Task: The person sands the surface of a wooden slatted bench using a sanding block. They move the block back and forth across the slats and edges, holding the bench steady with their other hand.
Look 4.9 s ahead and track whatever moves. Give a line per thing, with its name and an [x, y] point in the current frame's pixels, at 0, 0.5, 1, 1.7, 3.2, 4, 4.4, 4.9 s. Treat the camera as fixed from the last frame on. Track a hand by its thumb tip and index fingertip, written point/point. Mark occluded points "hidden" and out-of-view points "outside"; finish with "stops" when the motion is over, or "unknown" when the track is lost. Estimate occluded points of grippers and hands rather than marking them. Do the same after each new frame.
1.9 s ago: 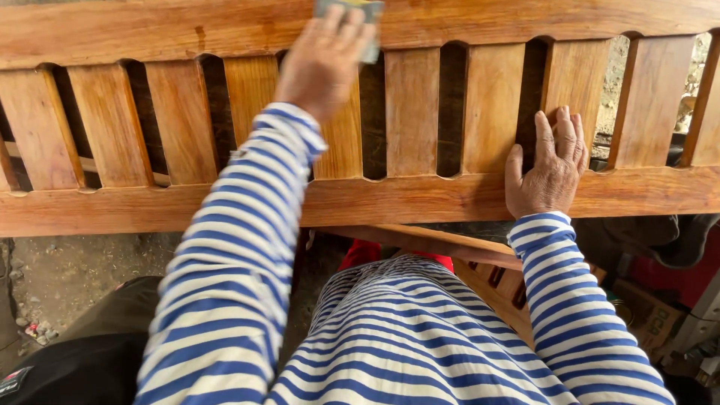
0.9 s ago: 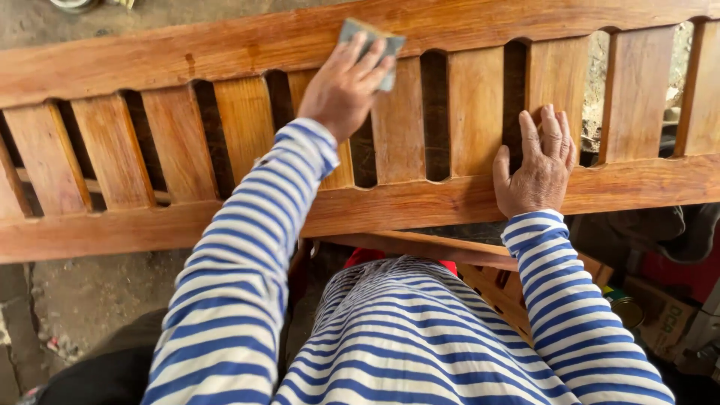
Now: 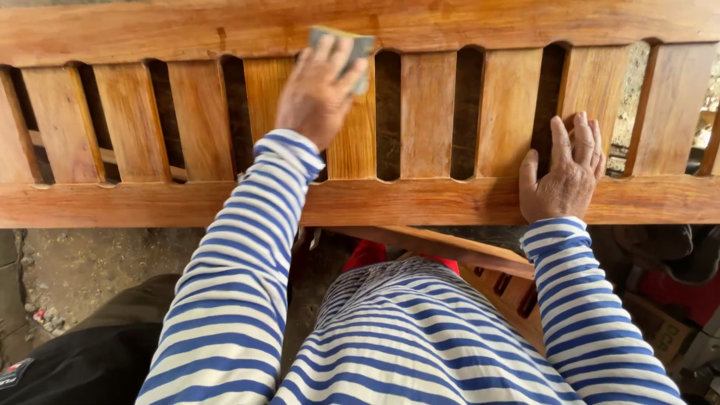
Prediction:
gray sandpaper-wrapped sanding block: [341, 58] [295, 55] [297, 50] [295, 33] [328, 47] [349, 116] [351, 113] [358, 119]
left hand: [345, 87]/[353, 57] [308, 91]/[319, 55] [306, 80]/[317, 56] [321, 46]/[318, 43] [355, 78]/[331, 27] [361, 133]/[343, 98] [360, 146]/[358, 99] [358, 153]/[354, 92]

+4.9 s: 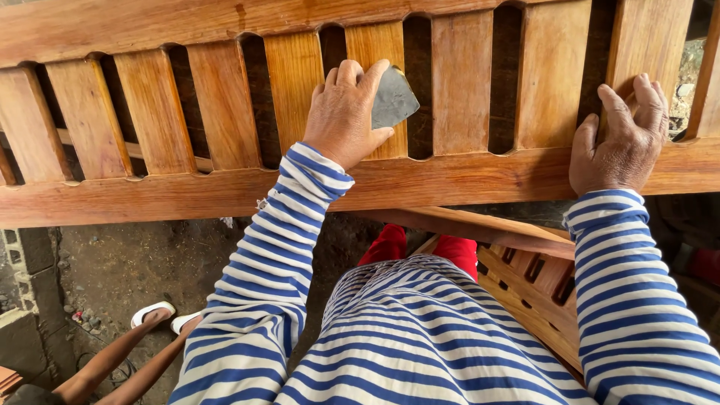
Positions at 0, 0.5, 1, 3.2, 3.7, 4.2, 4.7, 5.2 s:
gray sandpaper-wrapped sanding block: [388, 98] [389, 105] [343, 39] [361, 33] [309, 40] [265, 46] [327, 76] [364, 54]
left hand: [389, 135]/[384, 68] [397, 135]/[385, 84] [363, 30]/[347, 24] [373, 19]/[356, 2] unknown

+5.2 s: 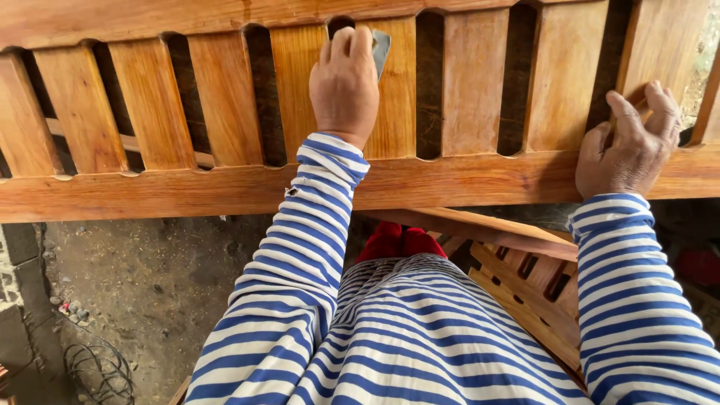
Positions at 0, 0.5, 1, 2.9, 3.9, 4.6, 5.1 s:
gray sandpaper-wrapped sanding block: [375, 53] [387, 70] [376, 53] hidden [406, 261] [289, 208] [295, 174]
left hand: [364, 47]/[364, 41] [393, 86]/[382, 57] [360, 59]/[369, 48] [294, 25]/[314, 36] [413, 252]/[407, 246] [277, 191]/[280, 183] [292, 151]/[300, 156]
right hand: [606, 129]/[611, 96] [605, 125]/[609, 96] [610, 127]/[611, 95] [611, 120]/[609, 89] [481, 185]/[505, 145] [314, 233]/[306, 201] [343, 237]/[336, 224]

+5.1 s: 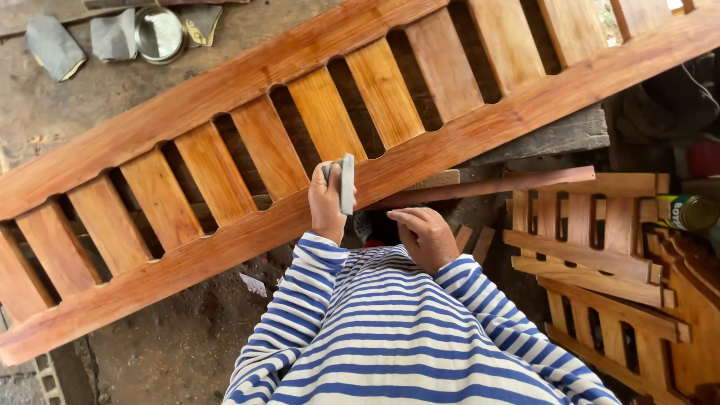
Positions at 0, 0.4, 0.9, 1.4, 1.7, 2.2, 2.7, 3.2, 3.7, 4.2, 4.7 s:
gray sandpaper-wrapped sanding block: [343, 183] [374, 170] [382, 161] [396, 157] [387, 152] [381, 150] [390, 150] [392, 145] [397, 147] [397, 152] [405, 146]
left hand: [336, 165]/[343, 168] [390, 154]/[361, 163] [380, 151]/[370, 155] [410, 158]/[393, 156] [400, 157]/[384, 152] [394, 154]/[374, 158] [401, 157]/[382, 153] [400, 152]/[386, 146] [401, 152]/[389, 150] [402, 151]/[388, 155] [412, 143]/[401, 147]
right hand: [398, 223]/[388, 214] [439, 223]/[432, 213] [466, 238]/[461, 227] [475, 228]/[469, 220] [500, 173]/[488, 167] [495, 135]/[489, 115] [491, 140]/[485, 115] stops

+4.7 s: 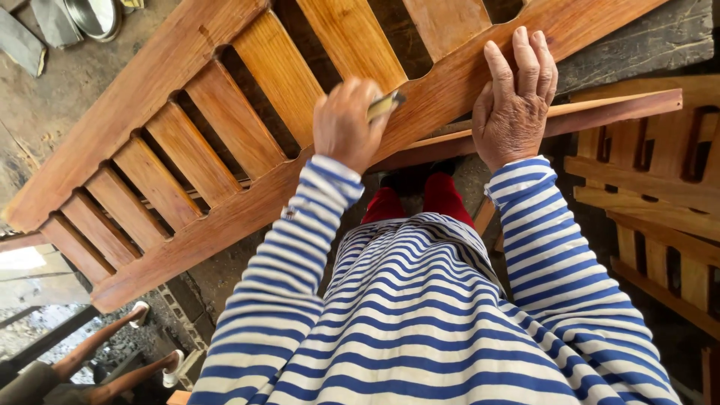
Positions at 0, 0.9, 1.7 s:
gray sandpaper-wrapped sanding block: [382, 106] [420, 119] [375, 135]
left hand: [391, 100]/[377, 108] [431, 121]/[410, 120] [391, 125]/[369, 132]
right hand: [497, 84]/[487, 46] [576, 158]/[599, 132] [486, 87]/[520, 32]

